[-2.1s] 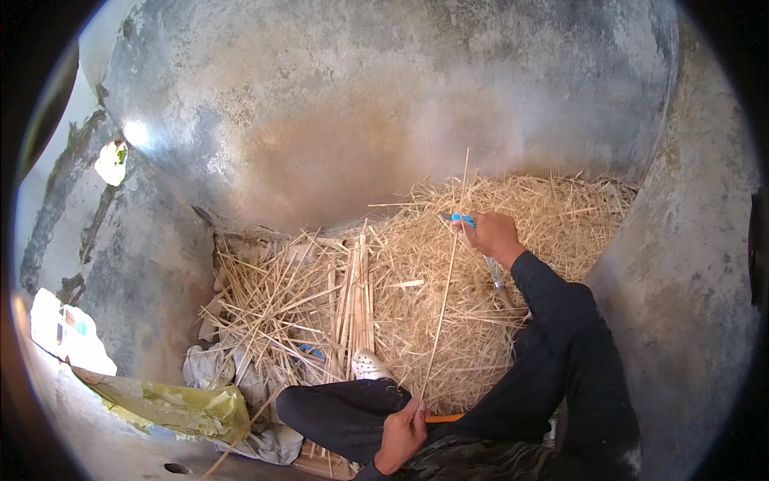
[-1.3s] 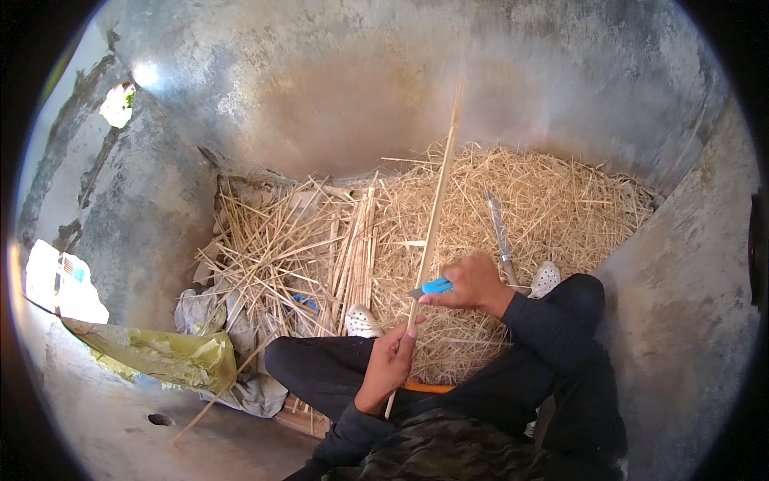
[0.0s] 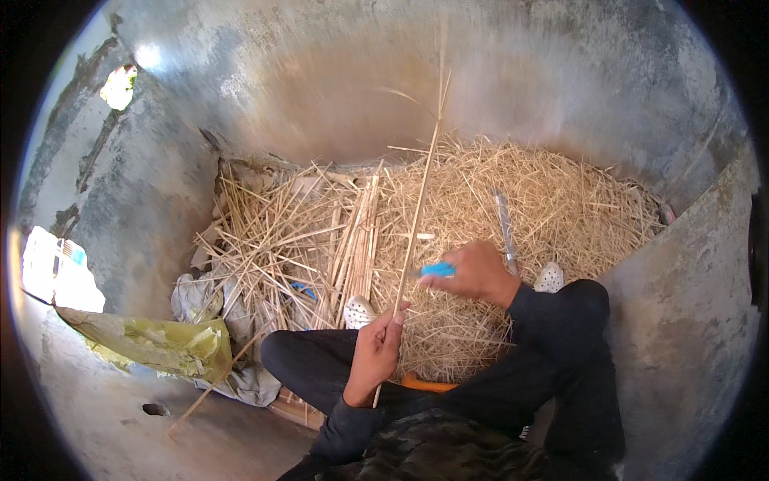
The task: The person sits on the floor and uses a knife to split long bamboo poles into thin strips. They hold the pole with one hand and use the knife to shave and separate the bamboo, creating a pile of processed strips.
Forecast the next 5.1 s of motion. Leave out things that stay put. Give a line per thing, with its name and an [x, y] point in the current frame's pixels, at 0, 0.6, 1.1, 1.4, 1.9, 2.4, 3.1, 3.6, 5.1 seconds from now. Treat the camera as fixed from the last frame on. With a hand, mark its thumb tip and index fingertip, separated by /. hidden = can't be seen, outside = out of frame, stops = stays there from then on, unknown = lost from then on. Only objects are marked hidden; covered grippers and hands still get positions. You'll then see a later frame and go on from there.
long flat bamboo strip: [411, 245] [424, 259] [403, 260] [405, 254] [417, 261] [432, 263] [410, 261] [443, 284] [441, 286]
blue utility knife: [440, 271] [460, 208] [460, 223] [426, 278] [452, 210] [445, 226] [433, 254] [489, 169] [481, 177]
left hand: [400, 319]/[407, 306] [410, 342]/[407, 322] [392, 332]/[396, 318] [396, 321]/[393, 305] [405, 339]/[404, 322] [410, 344]/[411, 326] [407, 315]/[417, 301] [422, 367]/[434, 353] [428, 348]/[437, 362]
right hand: [426, 282]/[458, 273] [445, 217]/[477, 216] [440, 223]/[469, 239] [411, 299]/[447, 280] [438, 217]/[471, 218] [476, 157]/[497, 188] [418, 272]/[451, 256] [475, 164]/[505, 183] [468, 171]/[490, 194]

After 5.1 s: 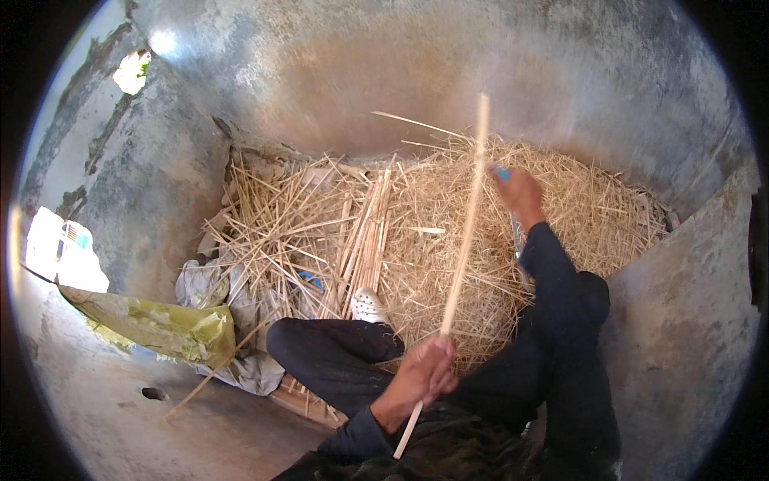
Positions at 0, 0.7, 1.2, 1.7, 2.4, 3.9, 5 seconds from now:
long flat bamboo strip: [459, 277] [420, 244] [428, 254] [479, 305] [436, 261] [443, 275] [473, 233]
blue utility knife: [501, 174] [452, 265] [460, 232] [465, 230] [472, 228] [489, 200] [503, 190]
left hand: [442, 339]/[450, 353] [411, 302]/[422, 317] [423, 308]/[436, 324] [426, 381]/[430, 400] [422, 300]/[428, 308] [421, 341]/[426, 360] [444, 314]/[455, 320]
right hand: [488, 167]/[508, 192] [439, 276]/[469, 265] [442, 248]/[474, 234] [553, 146]/[558, 178] [454, 236]/[477, 238] [478, 195]/[501, 204] [483, 184]/[483, 206]

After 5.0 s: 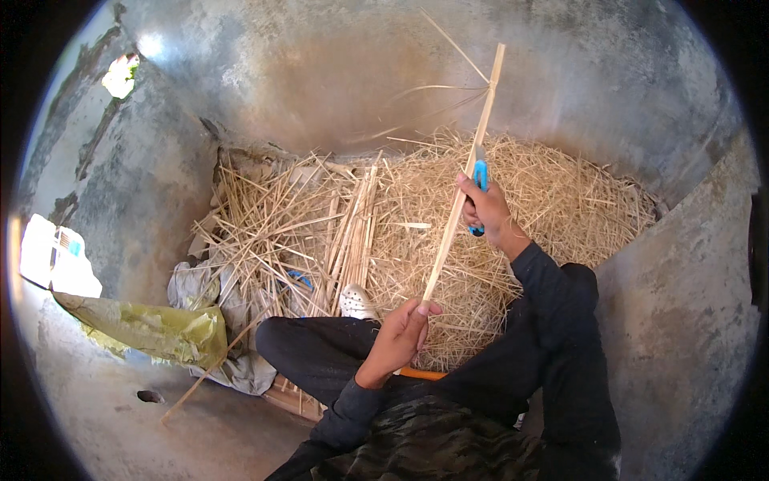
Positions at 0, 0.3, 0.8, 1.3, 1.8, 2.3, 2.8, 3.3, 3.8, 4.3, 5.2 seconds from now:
long flat bamboo strip: [452, 226] [415, 224] [411, 234] [445, 256] [448, 253] [390, 226] [414, 243] [457, 264] [405, 238] [401, 244] [426, 250]
blue utility knife: [481, 183] [433, 265] [437, 238] [495, 154] [510, 158] [440, 254] [447, 220] [520, 153] [436, 271] [418, 282] [456, 203]
left hand: [426, 306]/[437, 313] [404, 288]/[418, 297] [404, 288]/[419, 299] [415, 340]/[426, 357] [410, 348]/[418, 364] [388, 311]/[400, 318] [409, 330]/[418, 338] [420, 369]/[427, 378] [399, 308]/[403, 288] [394, 320]/[390, 293] [416, 338]/[410, 305]
right hand: [461, 177]/[461, 199] [420, 276]/[451, 263] [420, 254]/[454, 236] [474, 157]/[501, 173] [497, 149]/[517, 176] [423, 260]/[452, 264] [428, 229]/[463, 226] [504, 143]/[528, 163] [419, 281]/[447, 277] [403, 293]/[439, 279] [435, 209]/[468, 207]

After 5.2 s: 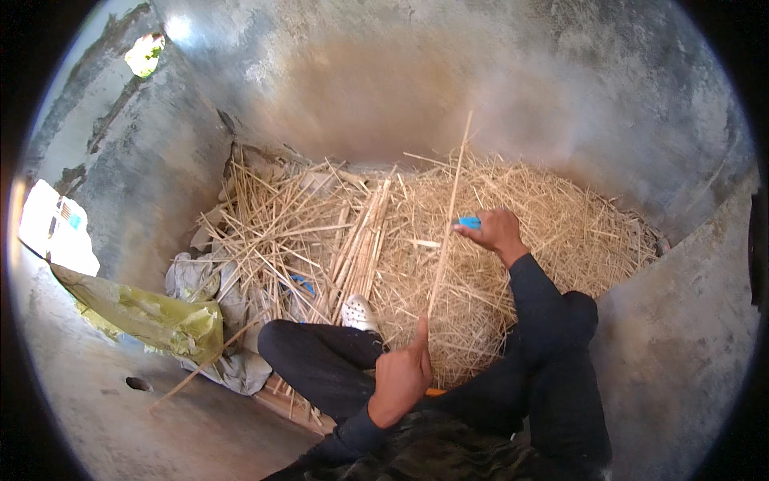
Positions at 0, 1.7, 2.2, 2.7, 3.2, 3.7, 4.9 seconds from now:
long flat bamboo strip: [441, 267] [435, 274] [449, 289] [441, 289] [447, 284] [452, 290] [426, 282]
blue utility knife: [470, 224] [463, 246] [484, 208] [470, 219] [485, 219] [504, 220] [440, 303]
left hand: [423, 352]/[420, 319] [404, 365]/[406, 336] [412, 380]/[417, 354] [407, 383]/[410, 356] [394, 375]/[398, 351] [397, 382]/[402, 360] [406, 352]/[409, 330]
right hand: [450, 228]/[480, 228] [458, 252]/[473, 250] [480, 215]/[497, 211] [467, 221]/[477, 225] [481, 237]/[489, 254] [488, 215]/[491, 207] [423, 316]/[458, 308]

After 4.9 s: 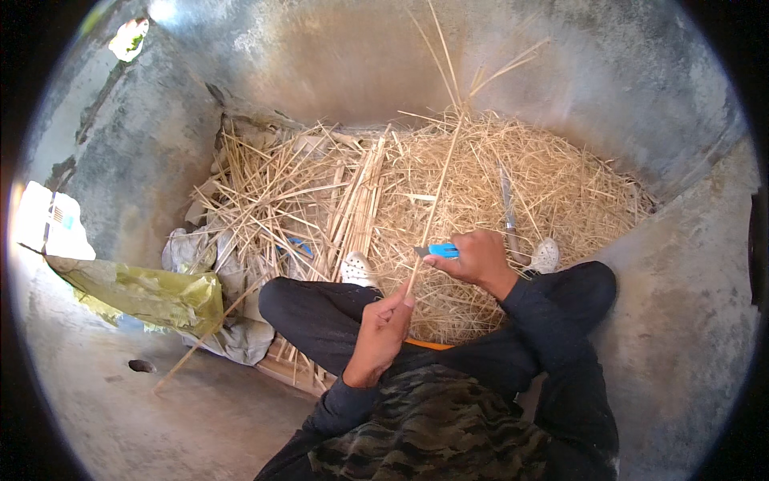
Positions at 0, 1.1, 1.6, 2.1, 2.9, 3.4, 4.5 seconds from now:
long flat bamboo strip: [429, 228] [444, 225] [438, 214] [461, 232] [440, 212] [445, 230] [467, 229]
blue utility knife: [443, 251] [487, 155] [446, 251] [491, 175] [445, 267] [471, 216] [469, 251]
left hand: [412, 301]/[414, 279] [416, 314]/[419, 295] [416, 294]/[422, 272] [437, 325]/[442, 299] [412, 295]/[428, 281] [416, 310]/[433, 294] [402, 325]/[427, 316]
right hand: [427, 264]/[462, 258] [486, 132]/[494, 168] [430, 266]/[464, 254] [480, 170]/[506, 191] [428, 285]/[464, 271] [450, 228]/[482, 231] [460, 252]/[489, 245]

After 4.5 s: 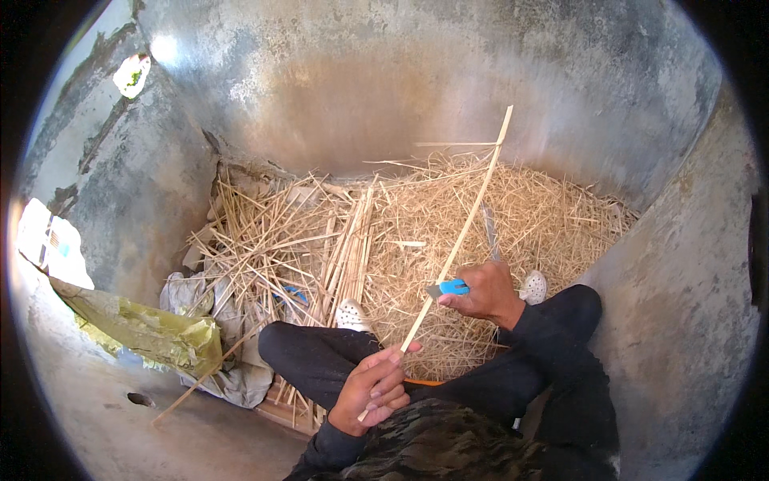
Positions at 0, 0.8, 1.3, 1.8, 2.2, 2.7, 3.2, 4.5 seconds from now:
long flat bamboo strip: [447, 267] [458, 265] [440, 268] [434, 264] [435, 267] [445, 272] [436, 267] [428, 249]
blue utility knife: [453, 287] [538, 173] [450, 291] [454, 281] [461, 276] [490, 225] [511, 205] [452, 272]
left hand: [393, 357]/[416, 349] [390, 369]/[411, 362] [395, 362]/[416, 351] [390, 366]/[410, 357] [386, 373]/[409, 360] [387, 381]/[410, 369] [395, 369]/[412, 359] [392, 369]/[410, 358]
right hand: [444, 288]/[471, 280] [522, 166]/[541, 193] [435, 299]/[467, 292] [436, 293]/[466, 285] [440, 291]/[471, 279] [471, 229]/[495, 235] [496, 195]/[510, 219] [435, 281]/[460, 275]

